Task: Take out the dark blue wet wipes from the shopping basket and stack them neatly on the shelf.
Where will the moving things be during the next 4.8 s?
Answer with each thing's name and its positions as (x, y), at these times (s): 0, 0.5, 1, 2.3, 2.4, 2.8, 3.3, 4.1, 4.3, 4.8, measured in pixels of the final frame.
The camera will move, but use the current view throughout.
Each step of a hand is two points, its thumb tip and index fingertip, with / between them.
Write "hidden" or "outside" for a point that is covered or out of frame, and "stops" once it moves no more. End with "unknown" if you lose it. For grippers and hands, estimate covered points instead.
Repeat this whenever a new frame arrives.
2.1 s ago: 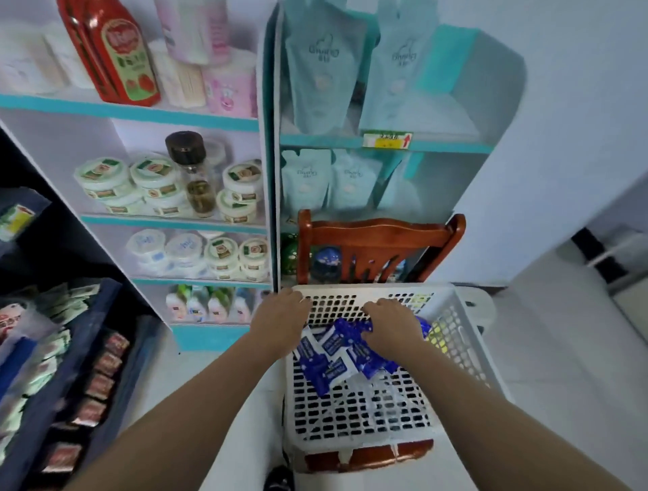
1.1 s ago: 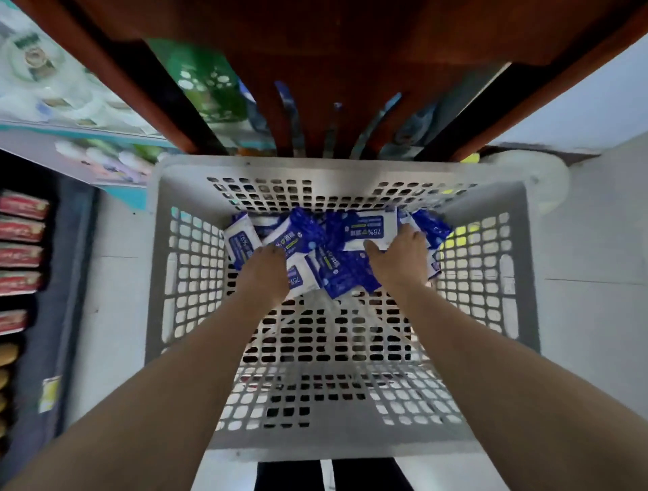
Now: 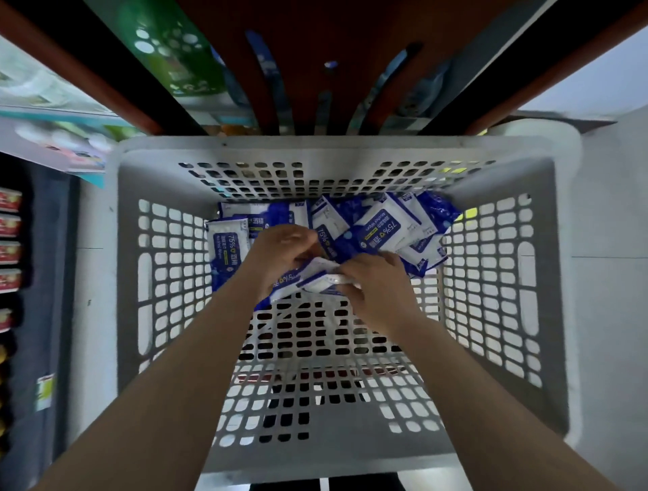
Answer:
bunch of dark blue wet wipe packs: (319, 278) (390, 337) (386, 339) (397, 321) (395, 311) (315, 283) outside hidden hidden hidden
bunch of dark blue wet wipe packs: hidden hidden (362, 265) (390, 234) (380, 244) (202, 313) hidden hidden hidden hidden
left hand: (314, 238)/(320, 240) (377, 248)/(417, 230) (366, 274)/(360, 250) (390, 259)/(378, 236) (385, 258)/(374, 243) (216, 319)/(201, 295) unknown
right hand: (339, 284)/(337, 275) (394, 315)/(399, 315) (392, 332)/(389, 312) (408, 320)/(407, 298) (407, 313)/(407, 287) (316, 300)/(324, 257) unknown

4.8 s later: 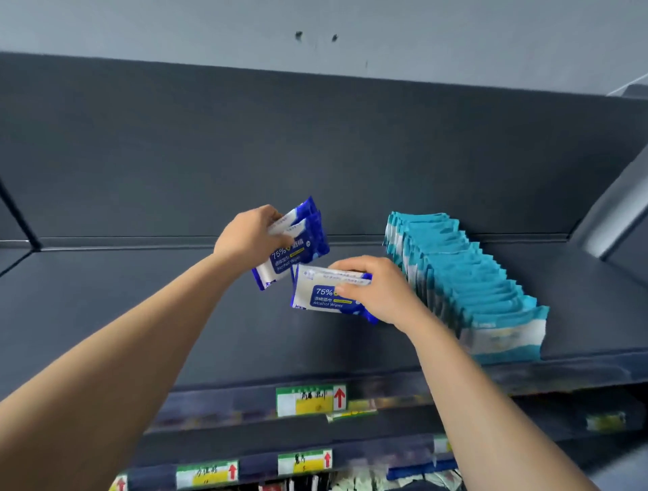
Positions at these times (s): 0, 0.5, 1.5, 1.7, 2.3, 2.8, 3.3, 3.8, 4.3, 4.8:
bunch of dark blue wet wipe packs: (332, 292) (323, 264) (296, 271) (296, 263) (294, 246) (297, 256) (297, 256) (297, 256) hidden hidden
bunch of dark blue wet wipe packs: (292, 244) (306, 233) (294, 228) (294, 227) (294, 221) (296, 227) (296, 227) (296, 227) hidden hidden
left hand: (290, 239)/(280, 226) (306, 226)/(305, 217) (292, 256)/(265, 239) (290, 247)/(265, 230) (292, 255)/(259, 216) (282, 271)/(284, 235) (305, 284)/(315, 276) (448, 436)/(469, 427) unknown
right hand: (339, 287)/(330, 270) (321, 254)/(321, 235) (299, 253)/(322, 235) (301, 245)/(324, 218) (302, 252)/(329, 228) (331, 268)/(339, 254) (351, 308)/(364, 294) outside unknown

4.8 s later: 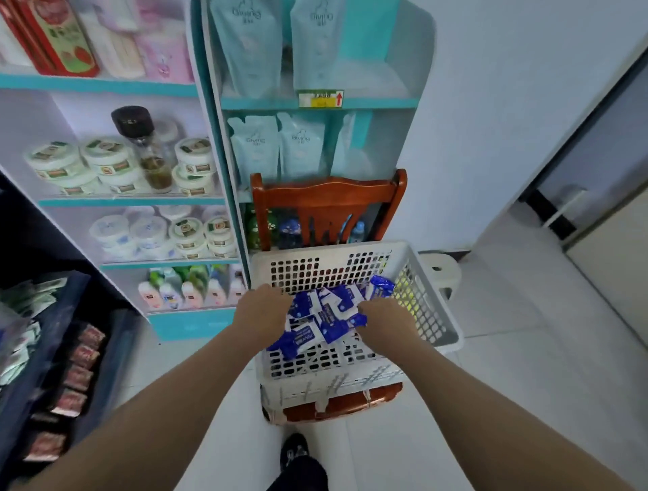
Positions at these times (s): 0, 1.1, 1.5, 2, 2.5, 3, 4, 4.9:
bunch of dark blue wet wipe packs: (377, 290) (377, 290) (377, 300) (380, 303) (378, 309) (370, 299) (360, 311) (342, 301)
bunch of dark blue wet wipe packs: hidden (342, 309) (342, 309) (350, 303) (340, 303) (322, 301) (298, 324) (322, 290)
left hand: (277, 310)/(282, 305) (332, 317)/(341, 301) (327, 325)/(331, 319) (342, 320)/(336, 317) (333, 317)/(325, 318) (307, 314)/(304, 311) (279, 330)/(284, 317) (320, 320)/(316, 305)
right hand: (361, 319)/(361, 311) (387, 307)/(378, 297) (381, 306)/(371, 293) (379, 328)/(381, 324) (379, 303)/(390, 309) (369, 295)/(376, 297) (357, 309)/(363, 309) (341, 275)/(346, 283)

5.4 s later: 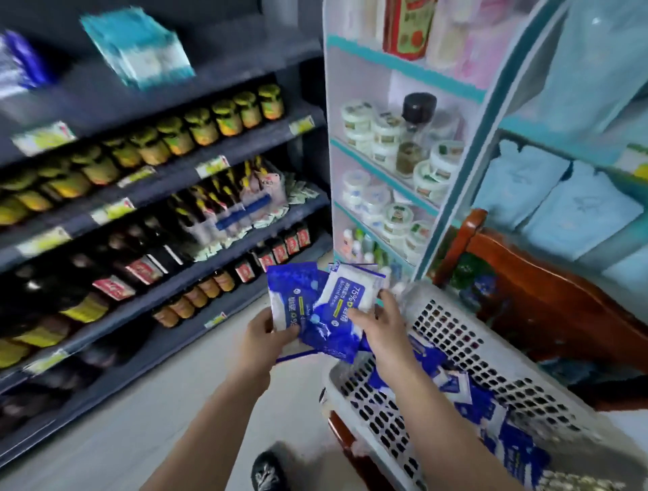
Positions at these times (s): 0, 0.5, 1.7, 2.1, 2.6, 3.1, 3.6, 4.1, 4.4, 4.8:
bunch of dark blue wet wipe packs: (343, 309) (179, 222) (40, 56) (49, 104) (43, 104) (34, 97) (35, 97) (45, 99) stops
bunch of dark blue wet wipe packs: (294, 307) (108, 229) outside (15, 94) (7, 78) (7, 71) (12, 74) (20, 81) stops
left hand: (297, 332)/(295, 316) (106, 247)/(87, 230) outside outside (2, 88)/outside (3, 81)/outside (16, 96)/outside (21, 109)/(6, 82) (24, 92)/(36, 88) (91, 108)/(102, 105)
right hand: (348, 312)/(356, 294) (160, 208)/(162, 197) (23, 40)/(10, 22) (10, 80)/outside (0, 73)/(34, 49) (22, 76)/(37, 37) (35, 85)/(50, 73) (53, 88)/(63, 78) (64, 89)/(74, 79) (136, 125)/(152, 116)

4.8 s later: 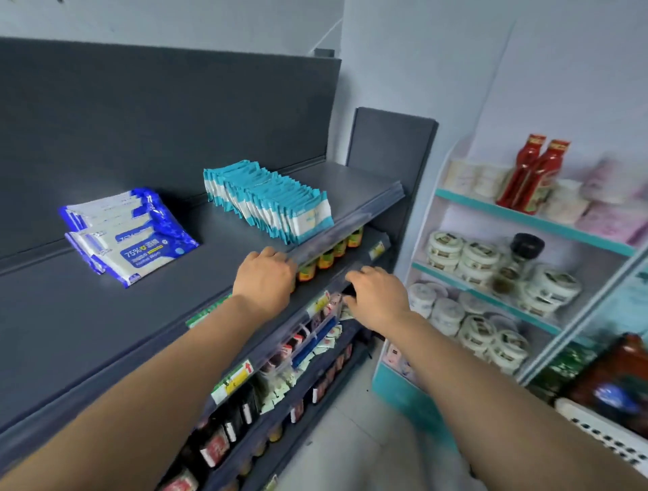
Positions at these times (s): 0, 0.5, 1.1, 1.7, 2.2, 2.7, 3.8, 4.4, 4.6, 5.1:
bunch of dark blue wet wipe packs: hidden hidden (570, 481) (570, 481) (556, 477) outside outside outside outside outside
left hand: (285, 276)/(289, 270) (484, 391)/(488, 378) outside outside (564, 489)/(528, 451) outside outside outside outside outside
right hand: (343, 291)/(348, 277) (579, 442)/(581, 425) outside outside outside outside outside outside outside outside

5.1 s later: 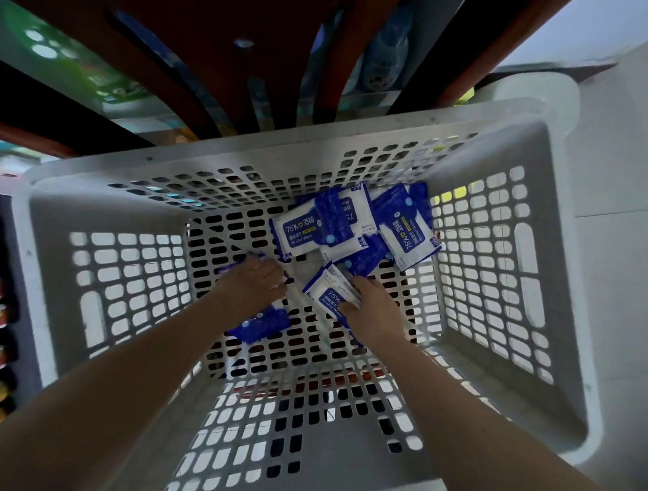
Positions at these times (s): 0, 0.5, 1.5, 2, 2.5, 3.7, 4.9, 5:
bunch of dark blue wet wipe packs: (335, 295) (326, 305) (48, 455) hidden hidden hidden hidden hidden
bunch of dark blue wet wipe packs: (257, 312) (243, 329) outside hidden hidden hidden hidden hidden
left hand: (242, 304)/(270, 284) (229, 310)/(244, 286) outside unknown
right hand: (343, 297)/(347, 279) (329, 302)/(336, 293) outside/(1, 437) unknown

